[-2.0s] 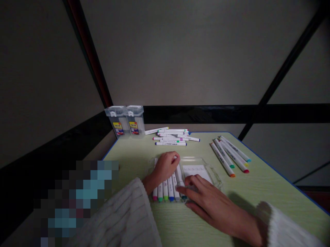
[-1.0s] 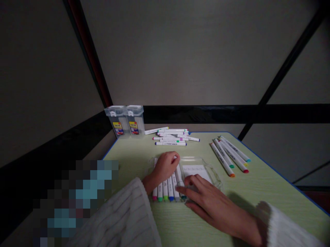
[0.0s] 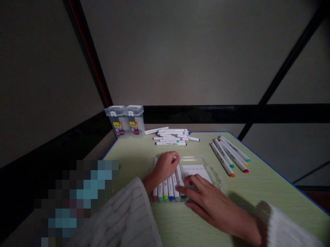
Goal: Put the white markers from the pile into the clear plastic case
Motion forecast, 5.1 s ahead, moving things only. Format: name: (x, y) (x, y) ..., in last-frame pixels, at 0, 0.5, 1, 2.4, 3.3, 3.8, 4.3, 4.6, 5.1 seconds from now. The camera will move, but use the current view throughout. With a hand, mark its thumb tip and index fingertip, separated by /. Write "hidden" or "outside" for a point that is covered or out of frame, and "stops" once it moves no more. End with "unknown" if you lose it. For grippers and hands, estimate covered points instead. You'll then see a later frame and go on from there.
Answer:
white marker with dark teal ends: (180, 180) (180, 180) (180, 180) (178, 177) (179, 177) (182, 176) (185, 175) (189, 169) (193, 164)
left hand: (178, 158)/(181, 161) (178, 158)/(181, 161) (178, 158)/(181, 161) (176, 159)/(178, 153) (175, 157)/(177, 155) (175, 155)/(177, 157) (174, 152)/(177, 153) (175, 152)/(176, 152) (175, 155)/(178, 157)
right hand: (190, 203)/(176, 190) (190, 203)/(176, 189) (190, 202)/(176, 190) (190, 202)/(175, 190) (188, 206)/(180, 196) (190, 203)/(178, 191) (194, 202)/(181, 187) (197, 194)/(186, 180) (197, 184)/(187, 175)

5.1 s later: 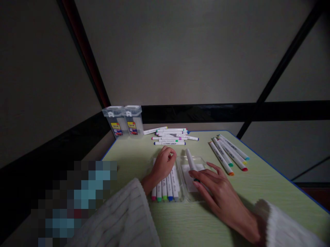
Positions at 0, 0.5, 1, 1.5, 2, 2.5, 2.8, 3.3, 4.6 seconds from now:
white marker with dark teal ends: (192, 164) (195, 163) (198, 162) (200, 161) (206, 160) (207, 158) (210, 158) (213, 157) (216, 158)
right hand: (196, 183)/(186, 175) (197, 180)/(190, 173) (198, 177)/(193, 171) (202, 175)/(195, 169) (205, 172)/(204, 173) (211, 173)/(208, 174) (212, 173)/(208, 171) (211, 170)/(213, 172) (211, 174)/(213, 173)

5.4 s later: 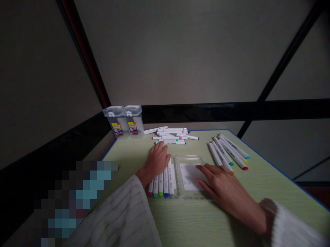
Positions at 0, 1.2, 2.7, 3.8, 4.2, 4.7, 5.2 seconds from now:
white marker with dark blue ends: (170, 143) (172, 143) (173, 153) (172, 153) (171, 152) (173, 157) (177, 167)
left hand: (169, 155)/(168, 149) (169, 154)/(166, 143) (167, 152)/(165, 154) (167, 152)/(162, 153) (165, 150)/(161, 153) (164, 146)/(162, 153) (167, 150)/(163, 158)
right hand: (198, 180)/(197, 172) (195, 186)/(197, 190) (196, 186)/(196, 190) (196, 186)/(197, 191) (197, 186)/(198, 191) (196, 186)/(198, 191) (195, 187)/(195, 189)

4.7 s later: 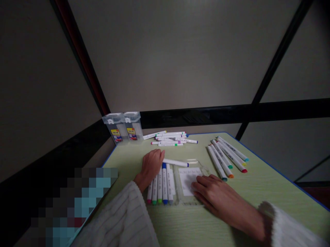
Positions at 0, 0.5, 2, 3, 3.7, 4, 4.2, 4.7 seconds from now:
white marker with dark blue ends: (173, 162) (176, 172) (204, 181) (200, 179) (187, 167) (185, 171) (184, 174) (179, 178)
left hand: (163, 151)/(161, 158) (166, 155)/(163, 163) (209, 180)/(207, 191) (211, 190)/(204, 170) (193, 168)/(188, 159) (189, 164)/(184, 155) (188, 164)/(182, 153) (185, 171)/(178, 157)
right hand: (196, 191)/(198, 196) (195, 193)/(195, 195) (210, 169)/(208, 166) (204, 175)/(200, 163) (196, 196)/(185, 180) (193, 202)/(182, 192) (190, 205)/(179, 194) (189, 207)/(180, 204)

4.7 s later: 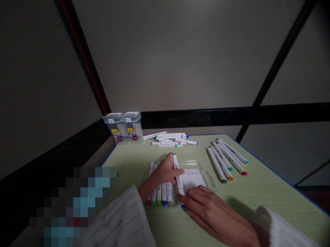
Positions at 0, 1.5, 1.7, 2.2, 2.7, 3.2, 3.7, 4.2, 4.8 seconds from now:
left hand: (184, 172)/(178, 158) (177, 171)/(175, 155) (177, 171)/(176, 156) (177, 172)/(178, 158) (177, 172)/(177, 161) (177, 172)/(177, 162) (176, 170)/(177, 163) stops
right hand: (188, 209)/(179, 205) (195, 208)/(172, 196) (196, 209)/(171, 196) (201, 209)/(171, 198) (201, 210)/(172, 198) (200, 210)/(172, 197) (196, 208)/(172, 197) (189, 210)/(172, 196) (188, 210)/(172, 195)

